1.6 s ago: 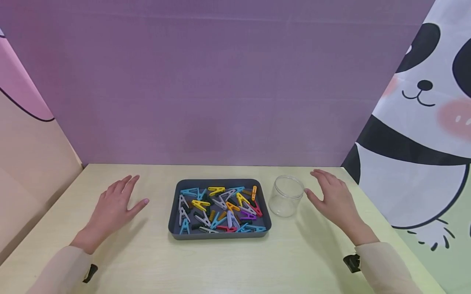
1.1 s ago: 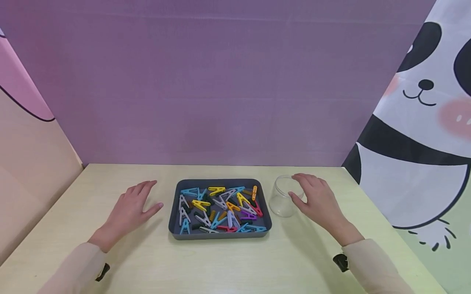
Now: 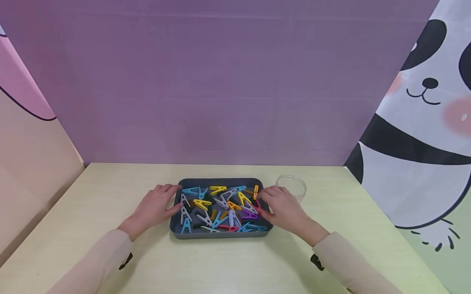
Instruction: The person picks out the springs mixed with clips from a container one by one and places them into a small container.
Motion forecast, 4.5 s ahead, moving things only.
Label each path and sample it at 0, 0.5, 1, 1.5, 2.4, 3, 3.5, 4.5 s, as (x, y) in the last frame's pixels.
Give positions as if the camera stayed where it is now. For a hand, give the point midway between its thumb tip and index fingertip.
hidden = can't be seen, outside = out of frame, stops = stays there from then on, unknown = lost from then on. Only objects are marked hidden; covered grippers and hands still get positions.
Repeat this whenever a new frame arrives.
black coil spring: (248, 221) (248, 221) (248, 221) (251, 220) (252, 218) (253, 214) (260, 199) (288, 185)
right hand: (267, 203) (261, 212) (260, 217) (261, 219) (260, 220) (260, 213) (268, 198) (299, 184)

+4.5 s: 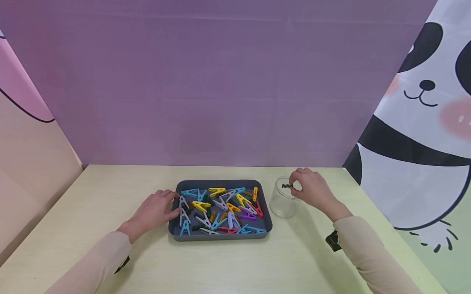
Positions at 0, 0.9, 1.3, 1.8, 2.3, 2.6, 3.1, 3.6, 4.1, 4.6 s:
black coil spring: (287, 186) (289, 190) (293, 212) stops
right hand: (298, 185) (294, 188) (294, 187) (286, 182) (270, 189) (265, 195) (262, 199) stops

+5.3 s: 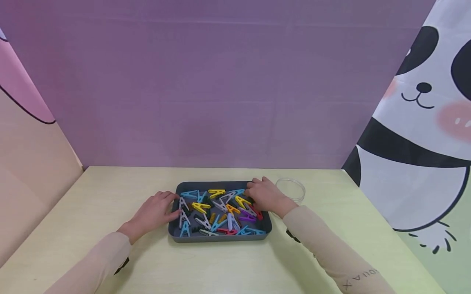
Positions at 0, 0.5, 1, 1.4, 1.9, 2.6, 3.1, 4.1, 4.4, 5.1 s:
dark green coil spring: (251, 199) (257, 189) (271, 181) (281, 180) (286, 187) (281, 207) stops
right hand: (258, 199) (264, 190) (279, 183) (289, 180) (295, 185) (294, 185) (291, 182) (261, 188) (257, 192) (254, 195)

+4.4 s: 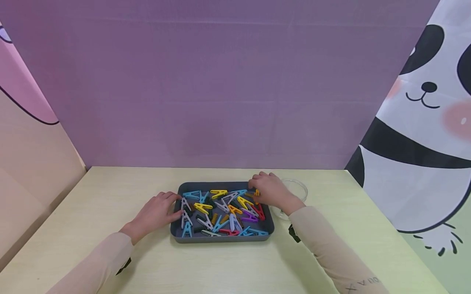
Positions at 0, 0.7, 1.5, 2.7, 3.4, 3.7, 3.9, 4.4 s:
gold coil spring: (250, 194) hidden hidden hidden (243, 188) (246, 184) (252, 181) (272, 179)
right hand: (259, 192) (257, 195) (256, 195) (256, 193) (254, 189) (255, 185) (259, 183) (278, 179)

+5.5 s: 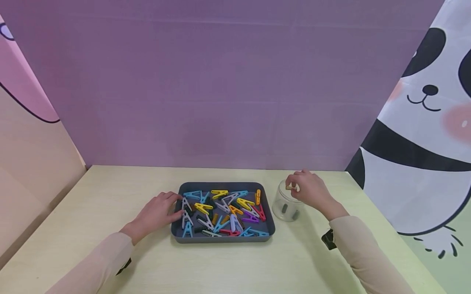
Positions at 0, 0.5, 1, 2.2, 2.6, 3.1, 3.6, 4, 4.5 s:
gold coil spring: (291, 189) (278, 201) stops
right hand: (297, 188) (297, 189) (296, 186) (268, 199) (259, 209) (252, 218) (250, 219) stops

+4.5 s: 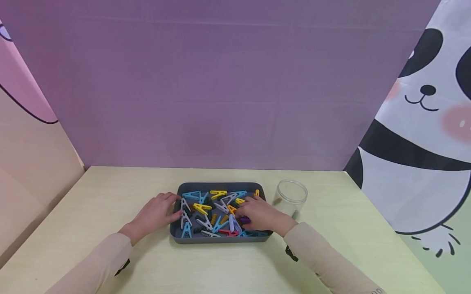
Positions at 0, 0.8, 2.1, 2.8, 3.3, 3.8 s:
brown coil spring: (240, 220) (246, 211) (286, 185) (290, 189) (286, 193) (277, 211)
right hand: (248, 220) (255, 211) (294, 184) (299, 189) stops

